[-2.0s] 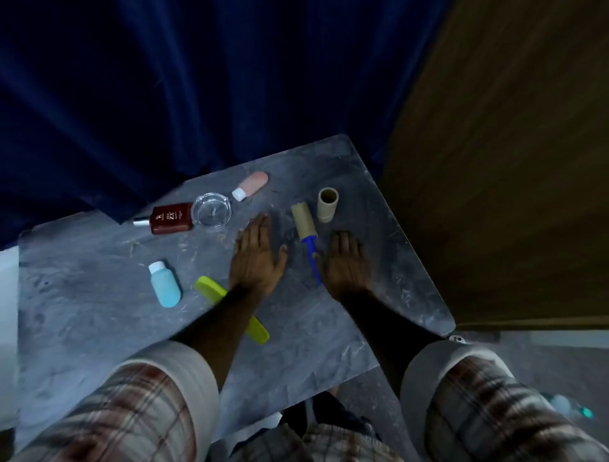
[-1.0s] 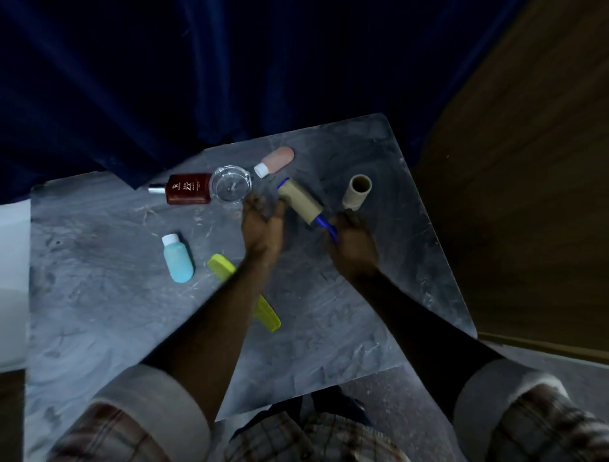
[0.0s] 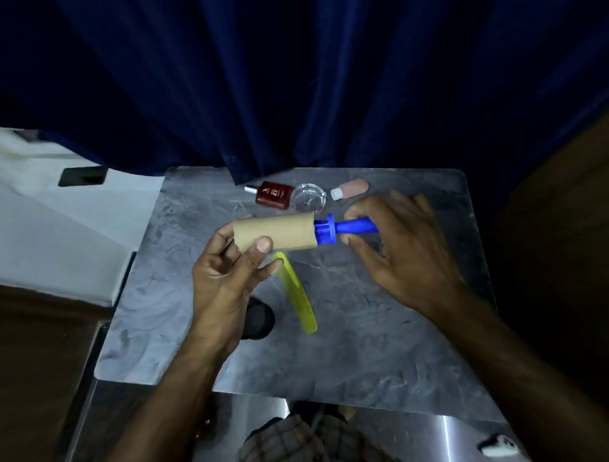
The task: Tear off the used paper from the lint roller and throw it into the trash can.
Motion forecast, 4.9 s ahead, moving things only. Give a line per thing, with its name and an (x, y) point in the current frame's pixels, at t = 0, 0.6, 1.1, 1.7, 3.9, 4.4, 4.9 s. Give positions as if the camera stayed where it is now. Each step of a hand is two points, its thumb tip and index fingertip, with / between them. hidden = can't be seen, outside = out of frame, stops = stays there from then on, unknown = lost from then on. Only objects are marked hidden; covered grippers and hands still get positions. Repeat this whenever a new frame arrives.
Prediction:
blue lint roller handle: (335, 228) (250, 262) (80, 310) outside (20, 444) outside (85, 334)
plain brown cardboard roll: (275, 232) (159, 282) outside outside hidden hidden hidden
left hand: (266, 240)/(254, 225) (140, 288)/(146, 281) outside outside outside outside (41, 319)/(52, 300)
right hand: (350, 236)/(356, 223) (271, 256)/(281, 247) (103, 292)/(115, 294) outside (37, 421)/(34, 421) (19, 401)/(7, 399) (106, 325)/(113, 319)

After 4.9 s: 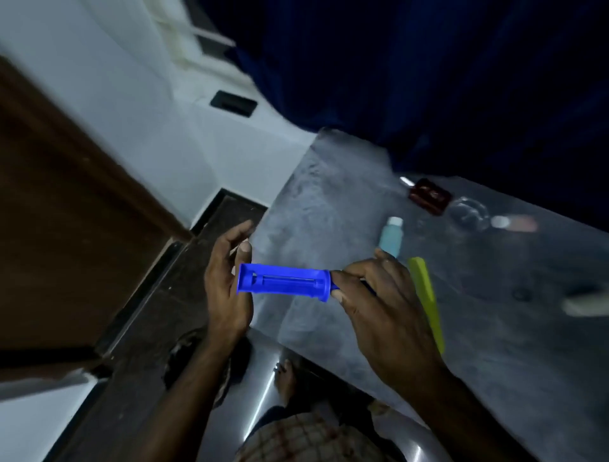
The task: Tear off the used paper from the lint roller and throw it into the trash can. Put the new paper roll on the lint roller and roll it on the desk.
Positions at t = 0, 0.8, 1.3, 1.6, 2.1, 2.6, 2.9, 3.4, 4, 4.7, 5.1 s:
blue lint roller handle: (318, 284) outside outside outside outside outside outside outside outside outside (582, 292)
pale paper roll with white stripe: (587, 304) (587, 304) (584, 284) (581, 269) (575, 233) (553, 236) outside (590, 279) (568, 296) outside (561, 254)
right hand: (343, 284)/(335, 277) outside unknown

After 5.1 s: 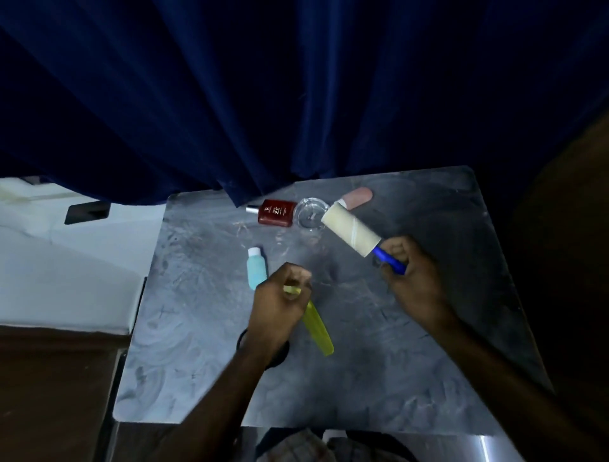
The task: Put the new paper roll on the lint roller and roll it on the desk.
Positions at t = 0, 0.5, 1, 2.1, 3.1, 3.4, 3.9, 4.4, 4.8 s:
blue lint roller handle: (380, 253) (355, 271) (360, 276) (390, 272) (459, 277) (417, 272) (371, 275) (416, 272) (472, 281)
pale paper roll with white stripe: (351, 230) (345, 246) (351, 250) (387, 245) (460, 250) (414, 246) (363, 250) (415, 245) (477, 255)
left hand: (306, 286)/(309, 276) (328, 266)/(315, 239) (338, 262)/(327, 237) (345, 261)/(333, 234) stops
right hand: (387, 267)/(384, 252) (354, 285)/(359, 276) (357, 282)/(368, 282) (389, 277)/(396, 281) (456, 286)/(464, 287) (419, 281)/(425, 282) (371, 282)/(377, 286) (417, 277)/(422, 283) (469, 289)/(475, 293)

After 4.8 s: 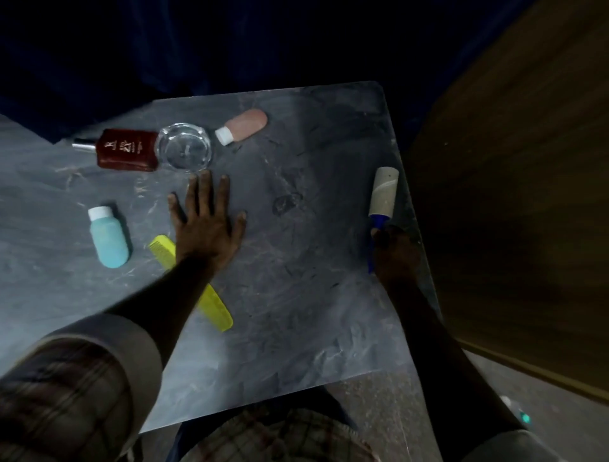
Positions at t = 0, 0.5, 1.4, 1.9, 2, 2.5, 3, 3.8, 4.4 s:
blue lint roller handle: (379, 221) (363, 217) (263, 221) (301, 212) (315, 211) (373, 222) (386, 228) (263, 223) (330, 215)
pale paper roll with white stripe: (383, 191) (369, 188) (249, 190) (297, 181) (314, 180) (383, 194) (397, 201) (251, 192) (332, 184)
left hand: (239, 213)/(219, 179) (235, 213)/(213, 178) (241, 212)/(219, 179) (240, 212)/(218, 178) (241, 212)/(219, 178) (239, 214)/(218, 178) (237, 213)/(216, 178) (247, 222)/(216, 179) (251, 222)/(220, 179)
right hand: (376, 231)/(381, 232) (361, 235)/(366, 230) (265, 230)/(273, 230) (301, 218)/(310, 223) (315, 217)/(322, 222) (369, 233)/(373, 234) (379, 239)/(387, 238) (266, 234)/(275, 235) (331, 225)/(335, 229)

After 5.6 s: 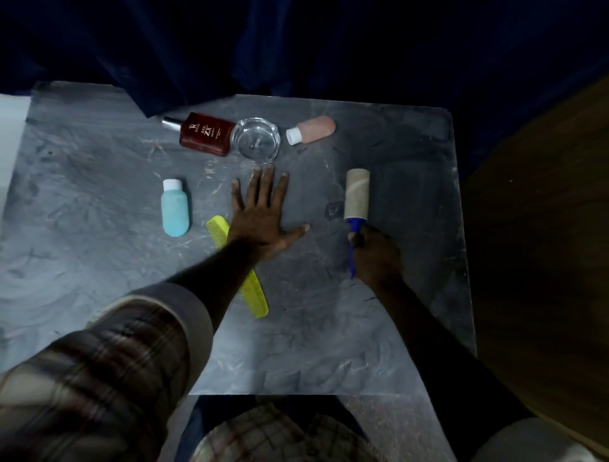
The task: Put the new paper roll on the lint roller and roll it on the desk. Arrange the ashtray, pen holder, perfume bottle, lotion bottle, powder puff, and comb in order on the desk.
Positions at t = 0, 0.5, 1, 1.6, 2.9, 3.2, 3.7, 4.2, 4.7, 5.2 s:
blue lint roller handle: (356, 224) (338, 222) (405, 234) (430, 246) (350, 220) (346, 219) (353, 219) stops
pale paper roll with white stripe: (357, 194) (335, 191) (415, 205) (446, 223) (350, 189) stops
clear glass ashtray: (255, 139) (255, 139) (255, 139) (255, 139) (255, 139) (255, 139) (255, 139) (257, 140) (256, 142) (101, 162)
left hand: (306, 225)/(281, 175) (307, 225)/(282, 175) (308, 225)/(284, 175) (306, 224)/(282, 175) (303, 223)/(280, 175) (297, 208)/(280, 167) (235, 157)/(234, 163) (241, 146)/(242, 160) (231, 157)/(225, 173) (73, 179)/(78, 189)
right hand: (358, 231)/(360, 236) (339, 230)/(345, 236) (402, 240)/(406, 247) (429, 265)/(430, 258) (343, 223)/(361, 233) (334, 225)/(359, 234) (289, 177)/(300, 186) (267, 141)/(288, 142) (274, 152)/(280, 166) (119, 163)/(132, 170)

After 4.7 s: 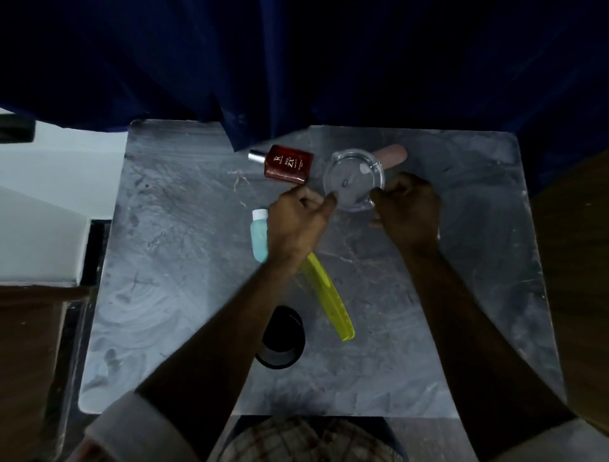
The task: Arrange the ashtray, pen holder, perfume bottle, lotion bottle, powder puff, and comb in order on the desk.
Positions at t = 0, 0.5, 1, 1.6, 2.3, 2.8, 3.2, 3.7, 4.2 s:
clear glass ashtray: (354, 179) (222, 202) (182, 189) (175, 176) stops
black mesh pen holder: (281, 337) (281, 337) (281, 337) (281, 337) (281, 337) (281, 337) (281, 337) (281, 336) (231, 304)
left hand: (335, 194)/(324, 208) (202, 220)/(200, 227) (164, 210)/(162, 200) (157, 196)/(155, 183) (178, 217)/(164, 205) (234, 251)/(230, 227) (236, 322)/(245, 282) (270, 364)/(264, 306) (227, 333)/(213, 283)
right hand: (375, 189)/(378, 201) (242, 204)/(251, 209) (199, 194)/(208, 195) (182, 177)/(202, 177) (238, 199)/(240, 210) (262, 232)/(264, 240) (300, 291)/(296, 288) (301, 346)/(296, 312) (249, 321)/(240, 278)

